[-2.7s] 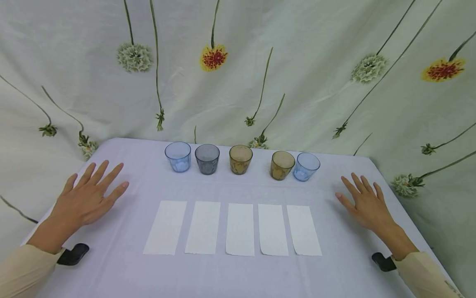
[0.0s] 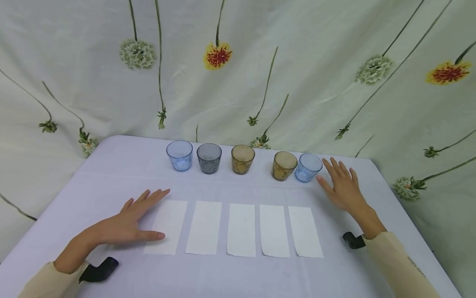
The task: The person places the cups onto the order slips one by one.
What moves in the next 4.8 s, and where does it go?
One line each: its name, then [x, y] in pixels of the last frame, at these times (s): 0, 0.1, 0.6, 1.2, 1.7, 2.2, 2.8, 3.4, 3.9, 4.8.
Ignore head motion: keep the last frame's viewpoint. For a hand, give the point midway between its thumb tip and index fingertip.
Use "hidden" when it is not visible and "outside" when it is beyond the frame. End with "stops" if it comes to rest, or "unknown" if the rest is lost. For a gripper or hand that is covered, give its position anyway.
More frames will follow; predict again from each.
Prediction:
blue glass cup: [308, 167] [308, 167] [308, 167] [308, 167] [308, 167] [307, 167] [308, 169] [311, 172] [312, 178] [308, 189]

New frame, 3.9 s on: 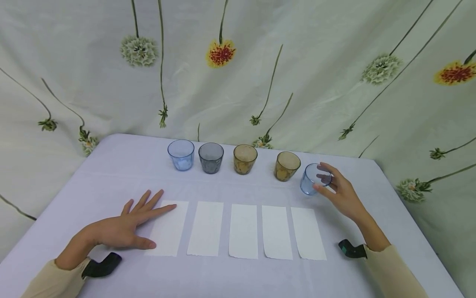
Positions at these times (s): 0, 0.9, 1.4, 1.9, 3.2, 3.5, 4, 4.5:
blue glass cup: [315, 179] [311, 191] [312, 199] [314, 207] [317, 219] stops
right hand: [306, 174] [303, 187] [301, 196] [301, 203] [303, 216] stops

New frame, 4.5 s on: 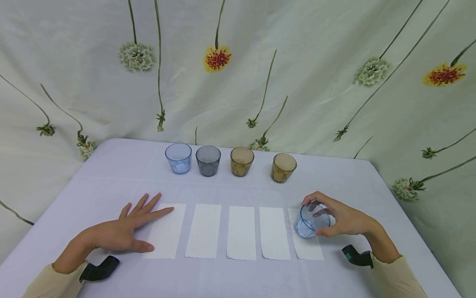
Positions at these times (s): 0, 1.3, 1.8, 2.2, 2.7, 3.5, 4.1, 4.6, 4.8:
right hand: [298, 217] [305, 188] [299, 178] [293, 168] [282, 161] [274, 162] [271, 164] unknown

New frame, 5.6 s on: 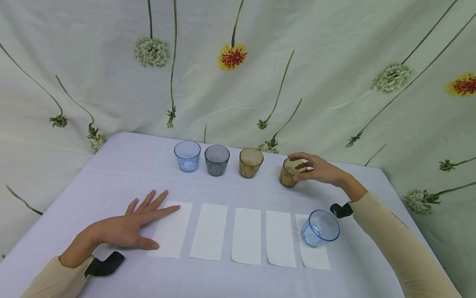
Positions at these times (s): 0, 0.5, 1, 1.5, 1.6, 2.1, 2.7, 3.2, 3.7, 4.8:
amber glass cup: [293, 172] [293, 174] [293, 177] [294, 178] [295, 179] [294, 184] [290, 199] [288, 210] [287, 217] [286, 223]
right hand: [281, 167] [282, 168] [282, 171] [283, 173] [283, 175] [282, 181] [277, 196] [274, 207] [273, 216] [272, 221]

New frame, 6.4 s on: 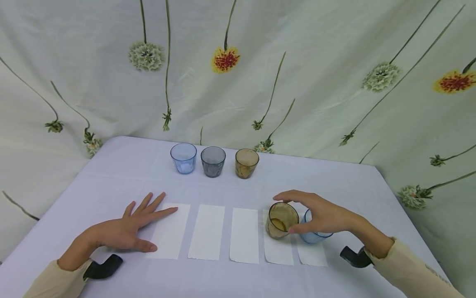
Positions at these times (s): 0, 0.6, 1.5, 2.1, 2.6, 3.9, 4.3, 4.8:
right hand: [271, 214] [294, 203] [314, 208] [313, 212] [313, 215] [315, 218] stops

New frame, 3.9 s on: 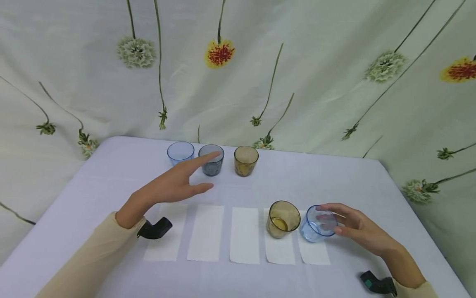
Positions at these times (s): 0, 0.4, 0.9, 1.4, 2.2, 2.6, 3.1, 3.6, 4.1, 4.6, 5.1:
amber glass cup: [245, 161] [245, 161] [245, 161] [245, 161] [247, 161] [247, 162] [246, 161] [245, 161] [247, 165] [248, 174] [246, 187]
left hand: [207, 170] [226, 157] [243, 147] [248, 152] [247, 152] [246, 152] [245, 152] [242, 152] [245, 157] [247, 166] [246, 181]

